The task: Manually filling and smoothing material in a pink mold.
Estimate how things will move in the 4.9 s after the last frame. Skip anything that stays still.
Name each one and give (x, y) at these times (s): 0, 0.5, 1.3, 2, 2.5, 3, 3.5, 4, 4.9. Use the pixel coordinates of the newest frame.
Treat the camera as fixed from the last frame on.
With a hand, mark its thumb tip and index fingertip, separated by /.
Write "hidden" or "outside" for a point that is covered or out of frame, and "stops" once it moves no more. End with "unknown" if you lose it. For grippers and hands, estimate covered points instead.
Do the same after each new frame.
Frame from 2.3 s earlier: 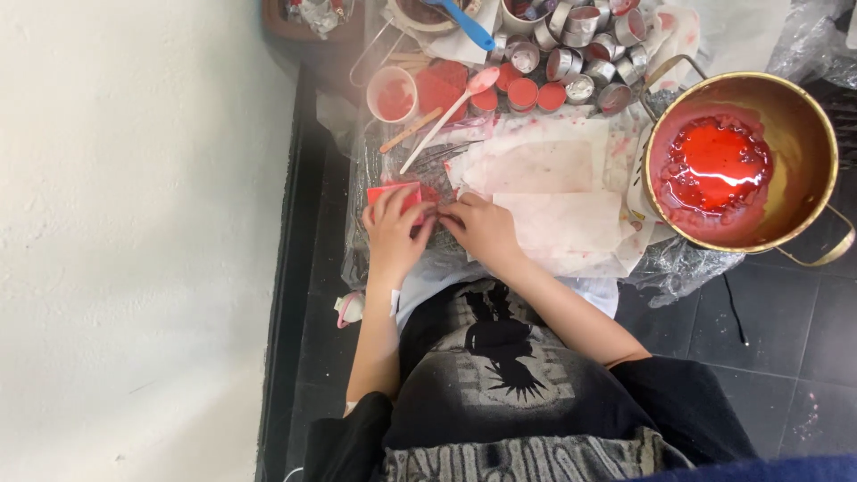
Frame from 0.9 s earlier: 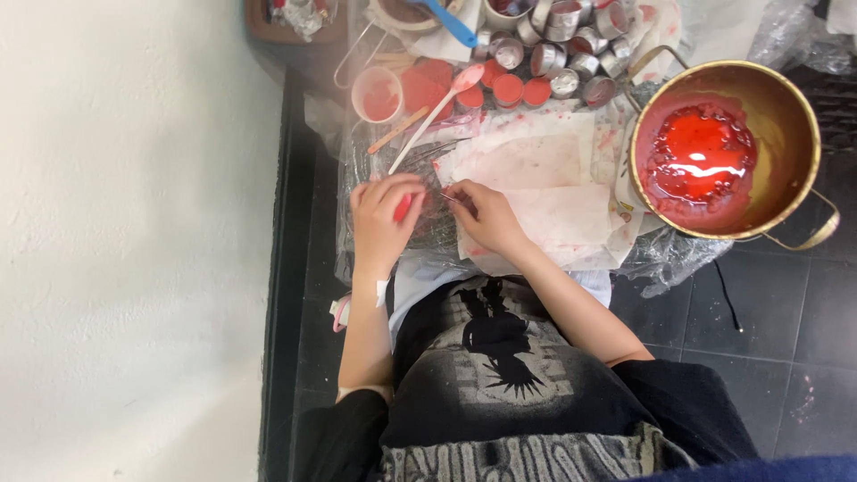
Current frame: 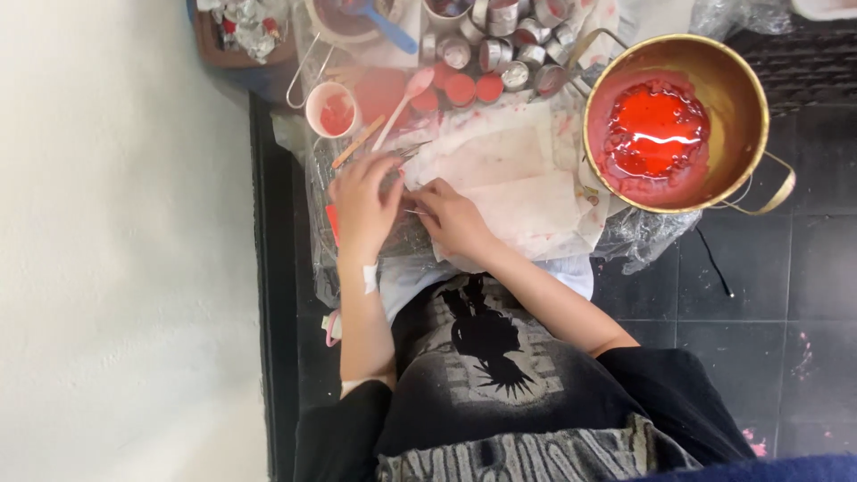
pink square mold: (348, 220) (343, 228) (344, 238) (344, 238) (351, 226) (355, 225) stops
small thin metal scraping tool: (415, 210) (398, 206) (406, 214) (395, 202) (388, 193) (384, 204) (382, 201) stops
left hand: (408, 182)/(406, 164) (384, 225)/(380, 201) (376, 211)/(375, 204) (377, 219)/(370, 205) (384, 218)/(371, 205) (386, 219)/(371, 206) (387, 218)/(372, 205) (388, 218)/(373, 205) (382, 212)/(375, 205)
right hand: (420, 213)/(407, 194) (409, 219)/(399, 203) (408, 222)/(407, 210) (409, 227)/(408, 202) (402, 197)/(394, 195) (396, 200)/(392, 200) (398, 196)/(390, 196) (395, 200)/(389, 197) (398, 195)/(392, 191)

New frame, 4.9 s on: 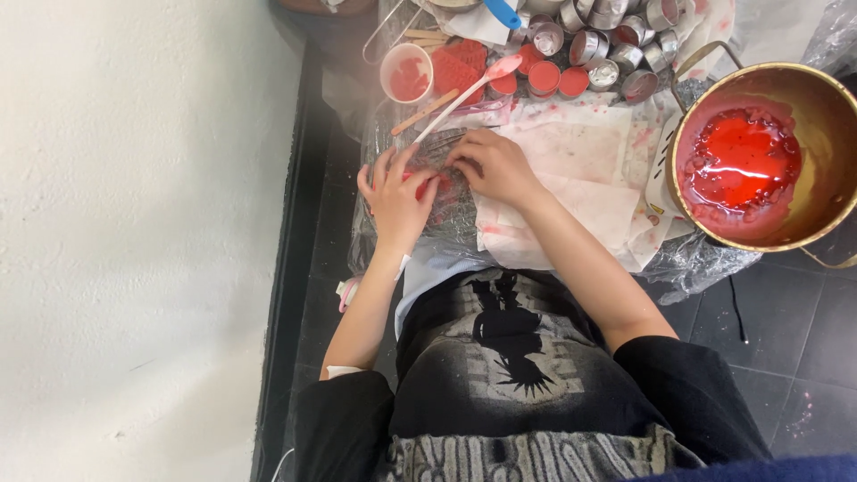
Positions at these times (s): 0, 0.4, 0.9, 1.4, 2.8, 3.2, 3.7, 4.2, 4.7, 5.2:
pink square mold: (404, 189) (393, 196) (393, 196) (393, 196) (398, 184) (394, 187) (388, 186) stops
left hand: (437, 181)/(433, 172) (437, 180)/(430, 175) (450, 161)/(444, 155) (728, 153)/(755, 136) (438, 191)/(431, 173) (438, 188)/(430, 172) (439, 177)/(434, 173) (437, 179)/(432, 175) (438, 182)/(433, 179) (426, 176)/(421, 174)
right hand: (459, 167)/(453, 162) (460, 165)/(455, 159) (462, 165)/(459, 154) (468, 170)/(465, 161) (469, 178)/(460, 177) stops

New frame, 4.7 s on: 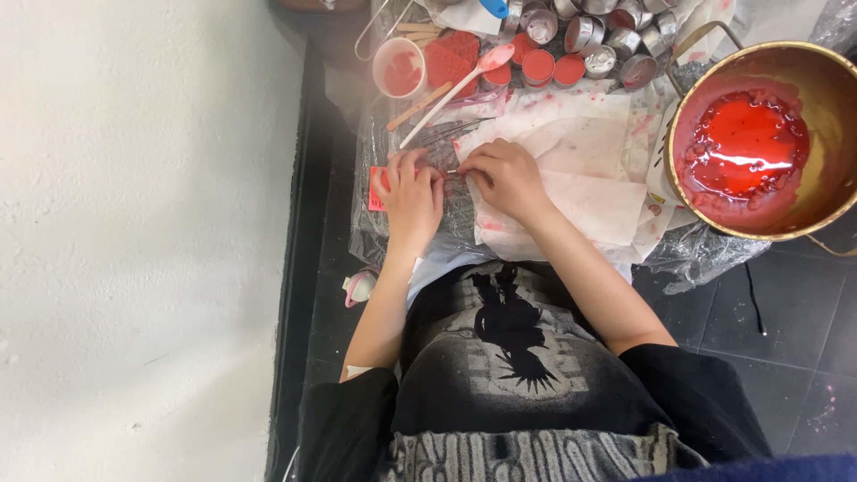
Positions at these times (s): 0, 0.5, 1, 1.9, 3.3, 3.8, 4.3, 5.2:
small thin metal scraping tool: (453, 171) (451, 175) (446, 173) (433, 173) hidden hidden (431, 172) (433, 176)
left hand: (441, 183)/(436, 179) (429, 177)/(424, 175) (414, 190)/(405, 167) (424, 189)/(407, 160) (421, 186)/(406, 163) (426, 185)/(417, 169) stops
right hand: (471, 174)/(464, 173) (469, 178)/(463, 175) (465, 175)/(457, 173) (449, 174)/(438, 172) (455, 169)/(440, 166) (452, 169)/(438, 166) (454, 172)/(440, 170) (457, 174)/(442, 171)

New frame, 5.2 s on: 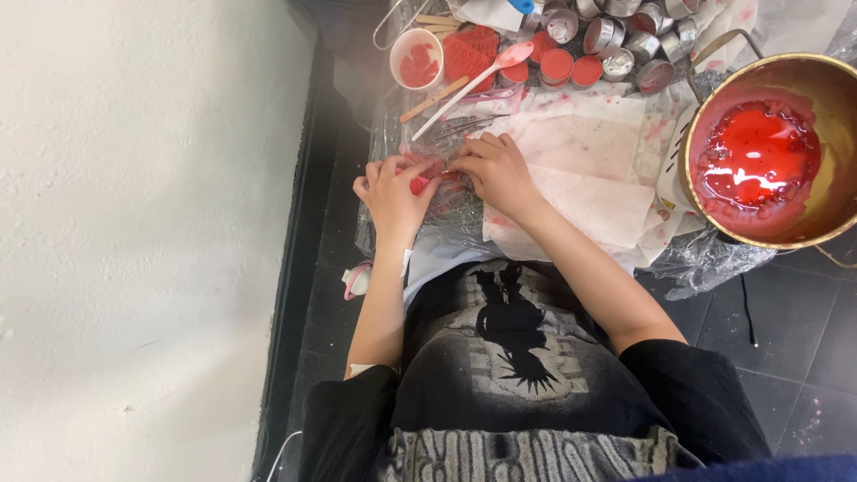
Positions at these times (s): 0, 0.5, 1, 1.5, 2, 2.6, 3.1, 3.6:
pink square mold: (407, 183) (407, 184) (407, 182) (407, 184) (394, 188) (394, 203) stops
small thin metal scraping tool: (445, 173) (444, 174) (442, 173) (440, 172) (442, 165) (444, 164) (683, 177) (804, 202)
left hand: (438, 183)/(430, 168) (437, 183)/(428, 169) (439, 183)/(430, 166) (439, 183)/(431, 167) (434, 174)/(429, 174) (430, 170)/(426, 165) (636, 144)/(635, 141) (754, 192)/(784, 183)
right hand: (469, 172)/(454, 168) (465, 174)/(452, 172) (464, 172)/(451, 169) (459, 174)/(447, 170) (460, 166)/(452, 164) (464, 167)/(456, 162) (694, 199)/(704, 173) (801, 237)/(821, 212)

